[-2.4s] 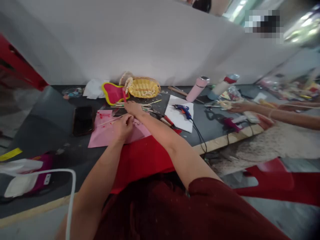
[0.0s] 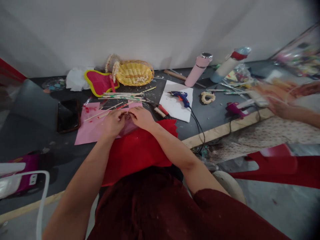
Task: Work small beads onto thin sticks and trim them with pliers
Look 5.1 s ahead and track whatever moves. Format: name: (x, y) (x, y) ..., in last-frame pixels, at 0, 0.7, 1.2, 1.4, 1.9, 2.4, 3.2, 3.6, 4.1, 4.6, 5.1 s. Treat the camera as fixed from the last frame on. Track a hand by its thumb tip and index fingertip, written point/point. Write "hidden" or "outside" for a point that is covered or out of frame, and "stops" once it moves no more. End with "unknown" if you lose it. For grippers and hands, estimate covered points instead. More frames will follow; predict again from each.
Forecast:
right hand: (131, 113)/(128, 114) (131, 115)/(129, 116) (131, 115)/(129, 116) (132, 112)/(130, 114) (133, 113)/(129, 112) (132, 113)/(128, 111) (136, 111)/(132, 110) (138, 114)/(133, 111) (132, 113)/(129, 110) stops

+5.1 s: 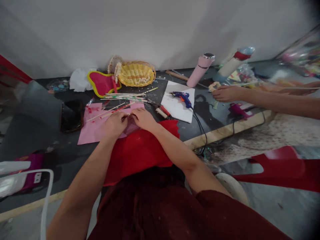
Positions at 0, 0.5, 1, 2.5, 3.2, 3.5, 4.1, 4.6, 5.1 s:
right hand: (133, 115)/(131, 116) (141, 110)/(137, 109) (157, 104)/(157, 103) (135, 113)/(134, 108) (133, 114)/(132, 110) (131, 113)/(132, 116) stops

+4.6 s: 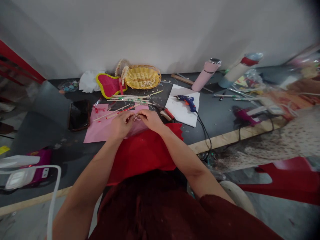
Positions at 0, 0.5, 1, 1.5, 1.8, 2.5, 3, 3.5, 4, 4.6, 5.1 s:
red and white handled cutting pliers: (164, 113) (164, 113) (164, 113) (164, 113) (164, 113) (164, 113) (164, 113) (164, 113) (159, 109) (165, 100) (176, 83)
right hand: (138, 116)/(136, 117) (138, 116)/(136, 116) (137, 115)/(136, 116) (137, 116)/(136, 117) (136, 116)/(136, 118) (136, 116)/(137, 118) (139, 117)/(137, 118) (143, 117)/(139, 117) (162, 114)/(164, 112) (165, 106)/(168, 108) (165, 102)/(168, 97)

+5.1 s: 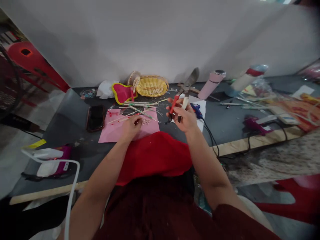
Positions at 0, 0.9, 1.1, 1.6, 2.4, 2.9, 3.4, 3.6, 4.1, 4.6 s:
red and white handled cutting pliers: (184, 92) (155, 113) (151, 115) (149, 117) (151, 118) stops
left hand: (141, 120)/(143, 120) (137, 116)/(139, 116) (133, 112)/(134, 112) (138, 114)/(138, 116) (141, 116)/(141, 119) (142, 116)/(142, 118) (143, 117)/(141, 119) (144, 117)/(142, 120) (143, 117)/(143, 117) (142, 117)/(140, 122)
right hand: (174, 108)/(176, 104) (160, 123)/(155, 116) (159, 128)/(151, 118) (157, 130)/(150, 120) (156, 127)/(152, 114) stops

